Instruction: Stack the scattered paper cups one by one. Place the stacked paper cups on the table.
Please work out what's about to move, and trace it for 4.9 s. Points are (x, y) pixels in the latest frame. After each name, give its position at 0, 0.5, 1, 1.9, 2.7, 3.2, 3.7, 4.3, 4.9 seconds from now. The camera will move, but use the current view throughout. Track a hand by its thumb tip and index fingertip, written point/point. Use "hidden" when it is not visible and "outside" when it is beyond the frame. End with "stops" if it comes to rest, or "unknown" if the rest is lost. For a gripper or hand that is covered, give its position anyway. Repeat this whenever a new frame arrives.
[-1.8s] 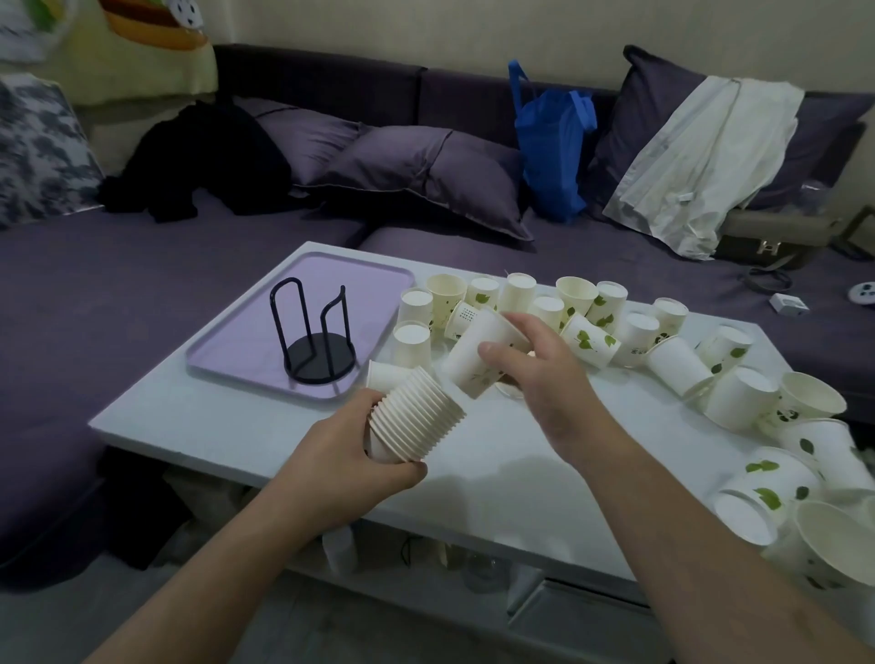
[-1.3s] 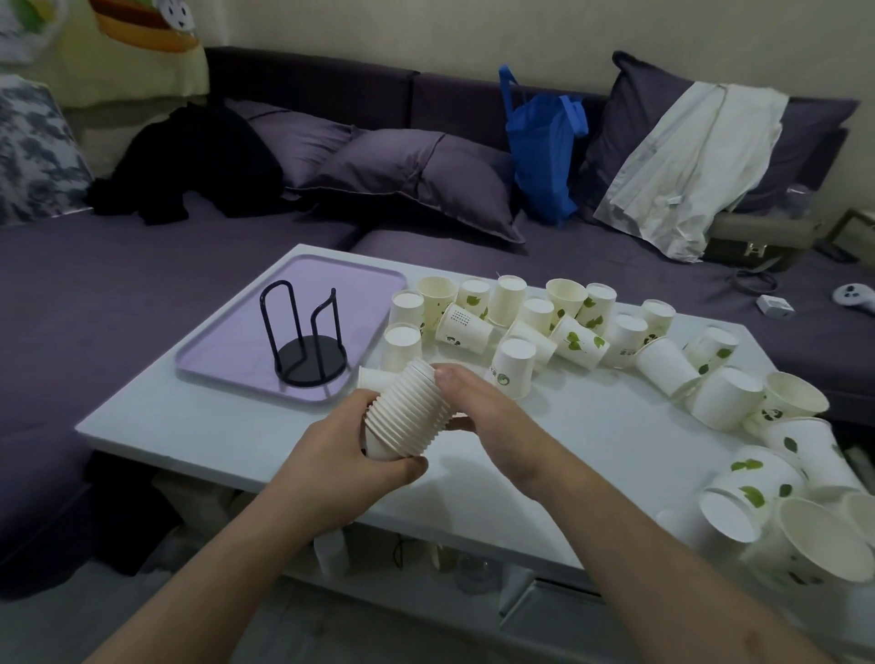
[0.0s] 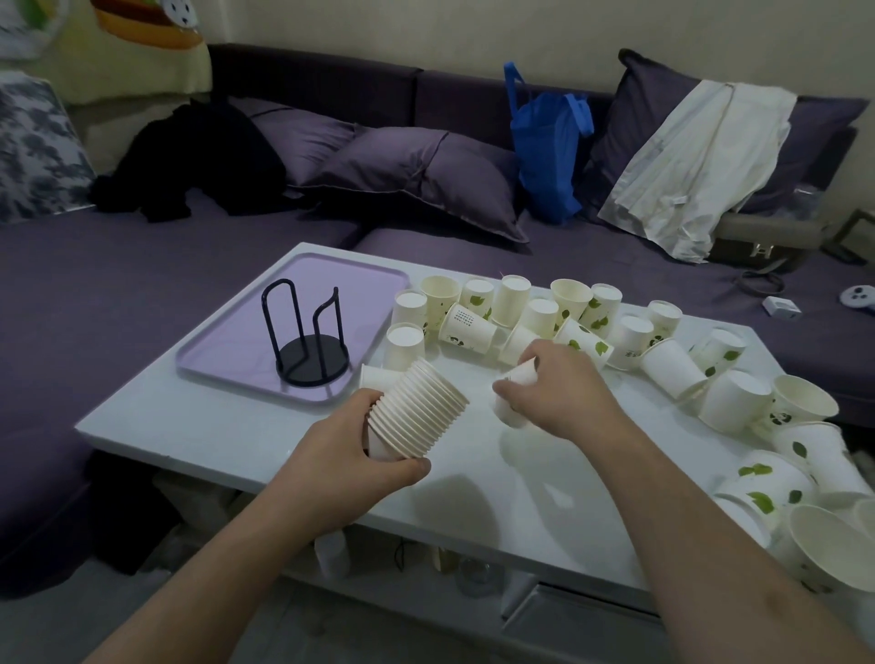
stack of nested paper cups: (413, 412) (421, 436) (420, 429) (418, 420) (417, 419) (431, 414) (433, 409) (438, 415) (438, 415)
paper cup with green logo: (515, 393) (493, 407) (502, 357) hidden hidden hidden hidden hidden hidden
white paper cup: (517, 345) (517, 345) (516, 355) (516, 366) (514, 360) (467, 371) (434, 369) hidden hidden
white paper cup: (377, 379) (377, 379) (377, 379) (377, 379) (377, 379) (377, 379) (377, 379) (379, 372) (444, 287)
left hand: (428, 466)/(404, 408) (428, 493)/(411, 417) (427, 483)/(408, 414) (425, 477)/(406, 414) (424, 474)/(406, 413) (449, 468)/(423, 399) (456, 459)/(429, 385) (361, 373)/(364, 378) (441, 332)/(430, 304)
right hand: (500, 380)/(523, 366) (464, 408)/(461, 367) (518, 344)/(522, 332) (520, 387)/(521, 334) (500, 350)/(520, 318) (465, 373)/(458, 340) (418, 405)/(432, 326) (489, 354)/(476, 330) (442, 334)/(471, 246)

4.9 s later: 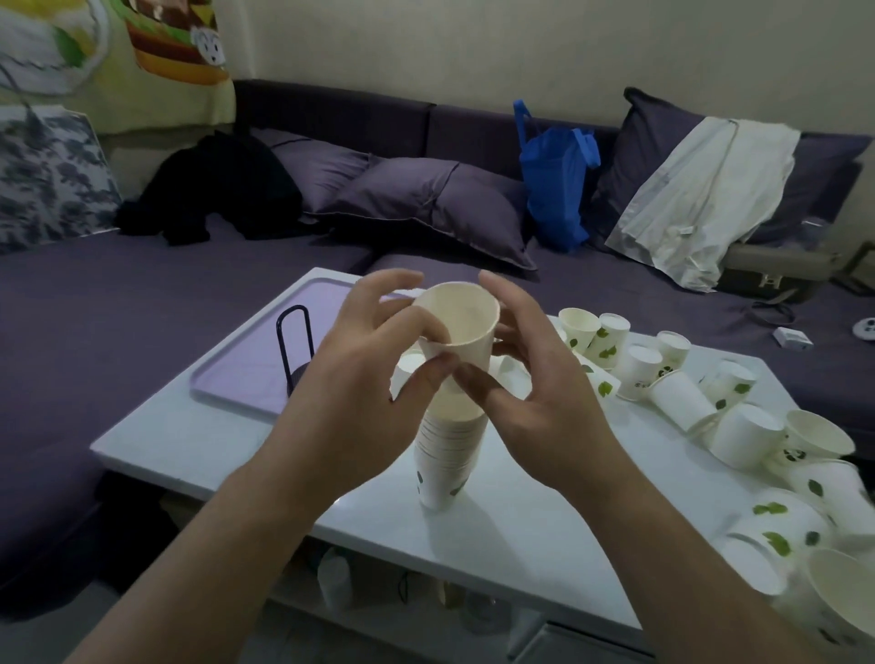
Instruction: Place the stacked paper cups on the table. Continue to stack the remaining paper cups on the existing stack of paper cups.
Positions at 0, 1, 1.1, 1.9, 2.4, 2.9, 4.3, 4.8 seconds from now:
stack of nested paper cups: (448, 449) (398, 420) (390, 411) (400, 398) stops
white paper cup: (457, 326) (400, 370) hidden hidden hidden hidden hidden hidden
white paper cup: (407, 370) hidden hidden (454, 381) (452, 309) (406, 319) hidden hidden
paper cup with panda and text: (470, 355) (470, 355) (470, 355) (470, 355) (470, 355) (470, 355) (454, 370) (454, 295)
left hand: (452, 366)/(442, 337) (404, 414)/(395, 339) (392, 405)/(385, 334) (391, 393)/(371, 328) (431, 381)/(390, 308) (392, 334)/(389, 292) (416, 384)/(387, 319) (426, 398)/(404, 332)
right hand: (453, 367)/(482, 282) (418, 403)/(418, 341) (422, 397)/(425, 339) (446, 384)/(467, 357) (466, 296)/(455, 303) (408, 346)/(417, 311) (443, 384)/(462, 352) (447, 299)/(471, 255)

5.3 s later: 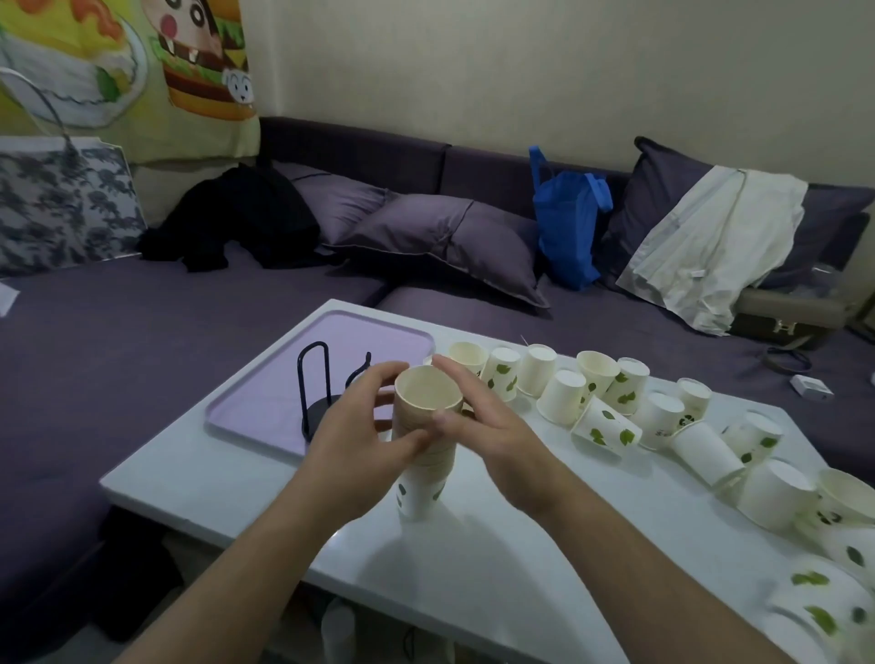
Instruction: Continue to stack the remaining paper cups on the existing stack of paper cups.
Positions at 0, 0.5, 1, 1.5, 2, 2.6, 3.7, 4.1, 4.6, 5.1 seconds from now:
white paper cup with text: (448, 374) (459, 379) (468, 383) (491, 332) (445, 382) hidden hidden hidden hidden hidden
cream paper cup with panda: (466, 359) (466, 359) (466, 359) hidden hidden (464, 360) (469, 372) (454, 396) hidden hidden
paper cup with green leaves: (607, 427) (607, 427) (607, 427) (607, 427) (607, 427) (607, 427) (607, 427) (607, 427) (594, 419) (580, 425)
left hand: (435, 433)/(415, 369) (411, 405)/(387, 347) (416, 414)/(394, 355) (446, 430)/(423, 352) (444, 410)/(416, 336) (437, 385)/(419, 340) (469, 439)/(430, 365) (467, 437)/(446, 366) (494, 422)/(463, 358) (499, 417)/(472, 355)
right hand: (434, 411)/(431, 357) (435, 404)/(439, 374) (463, 382)/(490, 354) (470, 377)/(481, 335) (439, 409)/(461, 341) (475, 382)/(472, 357) (493, 382)/(497, 398) (483, 406)/(474, 394) (588, 453)/(612, 414) (568, 433)/(587, 405)

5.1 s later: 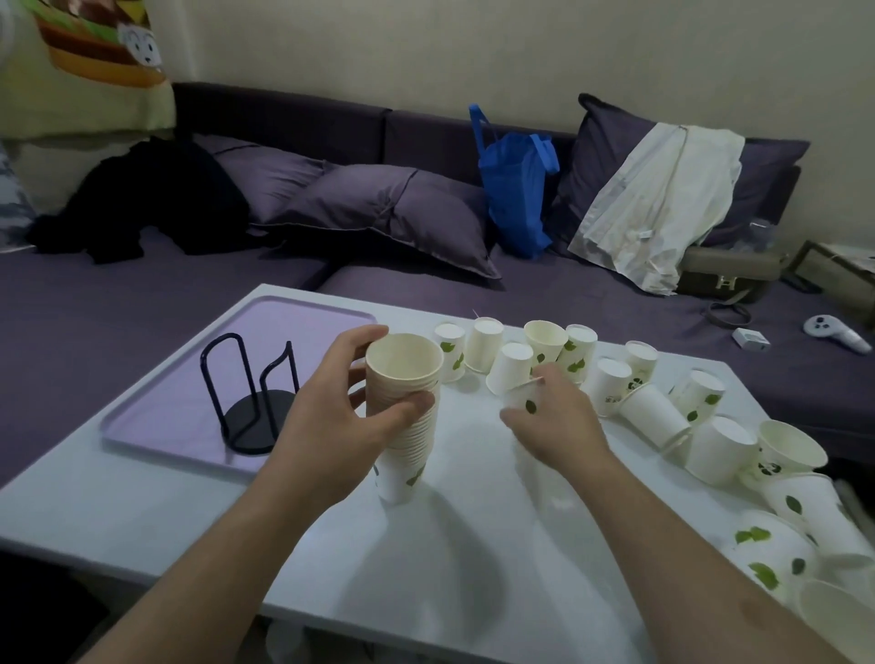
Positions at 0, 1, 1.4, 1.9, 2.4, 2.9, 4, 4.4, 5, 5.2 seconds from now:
paper cup with green leaves: (526, 400) (399, 367) hidden hidden hidden hidden hidden hidden hidden hidden
white paper cup: (745, 626) (745, 626) (745, 626) (745, 626) (657, 551) (448, 315) (402, 379) hidden hidden hidden
paper cup with panda and text: (837, 619) (837, 619) (837, 619) (837, 619) (837, 619) (837, 619) (837, 619) (837, 619) outside outside
left hand: (425, 404)/(393, 336) (416, 409)/(389, 349) (428, 420)/(372, 328) (591, 588)/(609, 531) (619, 569)/(575, 501) (479, 330)/(415, 248) (438, 407)/(388, 334) (541, 450)/(521, 371) (599, 596)/(615, 577) (614, 617)/(627, 589)
right hand: (513, 410)/(532, 378) (395, 375)/(415, 314) (478, 389)/(469, 350) (717, 609)/(718, 542) (672, 585)/(671, 520) (490, 405)/(514, 330) (435, 425)/(434, 361) (548, 479)/(531, 430) (805, 613)/(828, 608) (816, 599)/(846, 610)

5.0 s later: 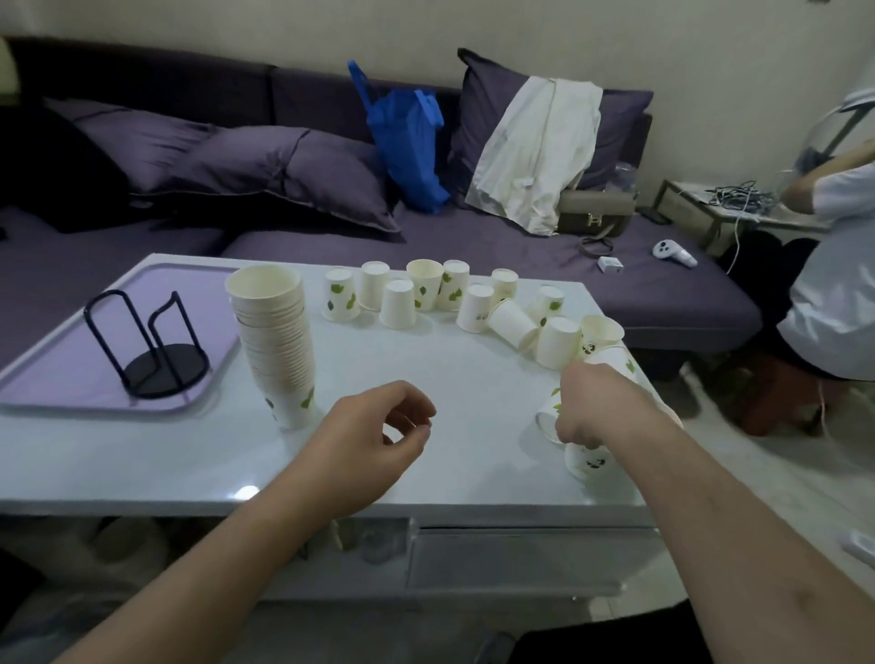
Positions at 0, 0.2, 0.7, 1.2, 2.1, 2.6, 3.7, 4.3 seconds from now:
paper cup with panda and text: (591, 459) (582, 445) (444, 432) (418, 425) (206, 427) (181, 388) (251, 271) hidden
paper cup with green leaves: (628, 420) (628, 420) (628, 420) (614, 434) (192, 231) (200, 270) hidden hidden
paper cup with green leaves: (552, 416) (552, 416) (552, 416) (552, 416) (552, 416) (552, 416) (552, 416) (482, 375)
left hand: (425, 426)/(434, 411) (433, 436)/(441, 416) (467, 461)/(446, 421) (444, 451)/(419, 416) (232, 454)/(211, 414) (215, 404)/(179, 369) (280, 296)/(235, 240) (297, 277)/(252, 232)
right hand: (571, 420)/(578, 411) (567, 404)/(578, 404) (557, 376)/(565, 376) (603, 445)/(629, 405) (235, 249)/(248, 198) (239, 277)/(247, 235) (274, 325)/(286, 248) (489, 359)/(503, 343)

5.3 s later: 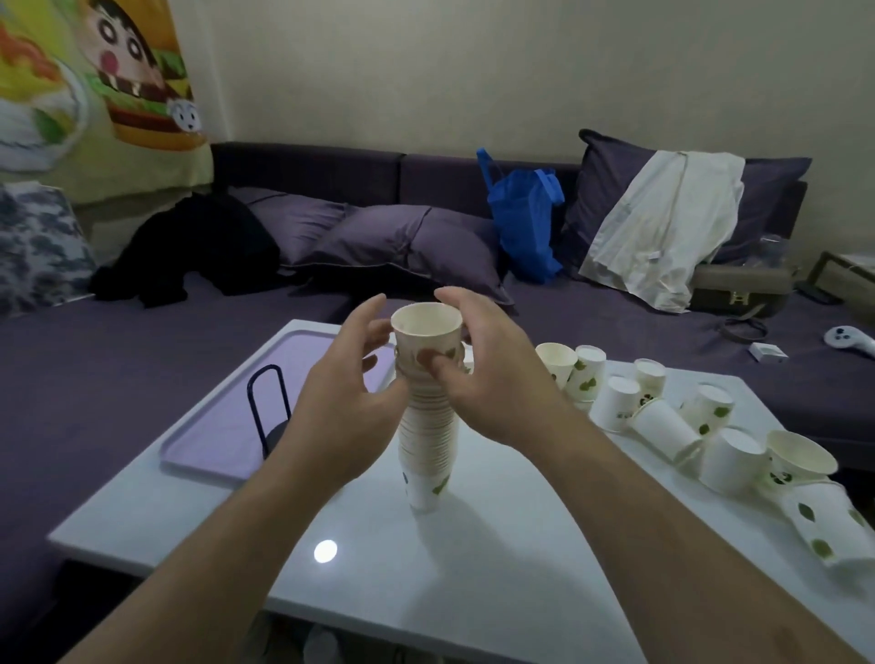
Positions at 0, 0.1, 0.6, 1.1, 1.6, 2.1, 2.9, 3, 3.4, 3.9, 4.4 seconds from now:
white paper cup: (524, 388) (524, 388) (524, 388) (523, 388) (513, 400) (510, 523) (378, 491) (361, 476) (381, 257) (446, 336) hidden
paper cup with green leaves: (469, 377) (469, 377) (469, 377) (469, 377) (469, 377) (469, 377) (474, 396) (494, 414) (553, 420) (567, 378) (496, 282)
left hand: (420, 369)/(387, 294) (422, 369)/(385, 295) (444, 391)/(448, 329) (514, 484)/(514, 431) (503, 489)/(511, 472) (541, 541)/(512, 484) (401, 527)/(407, 460) (390, 491)/(383, 413) (400, 270)/(359, 203) (469, 343)/(453, 295) (465, 372)/(419, 309)
right hand: (424, 351)/(440, 286) (420, 350)/(446, 282) (503, 401)/(500, 343) (536, 409)/(532, 367) (516, 385)/(536, 382) (532, 441)/(529, 442) (467, 415)/(484, 383) (488, 417)/(515, 388) (545, 414)/(543, 407) (571, 380)/(560, 370) (490, 297)/(522, 243)

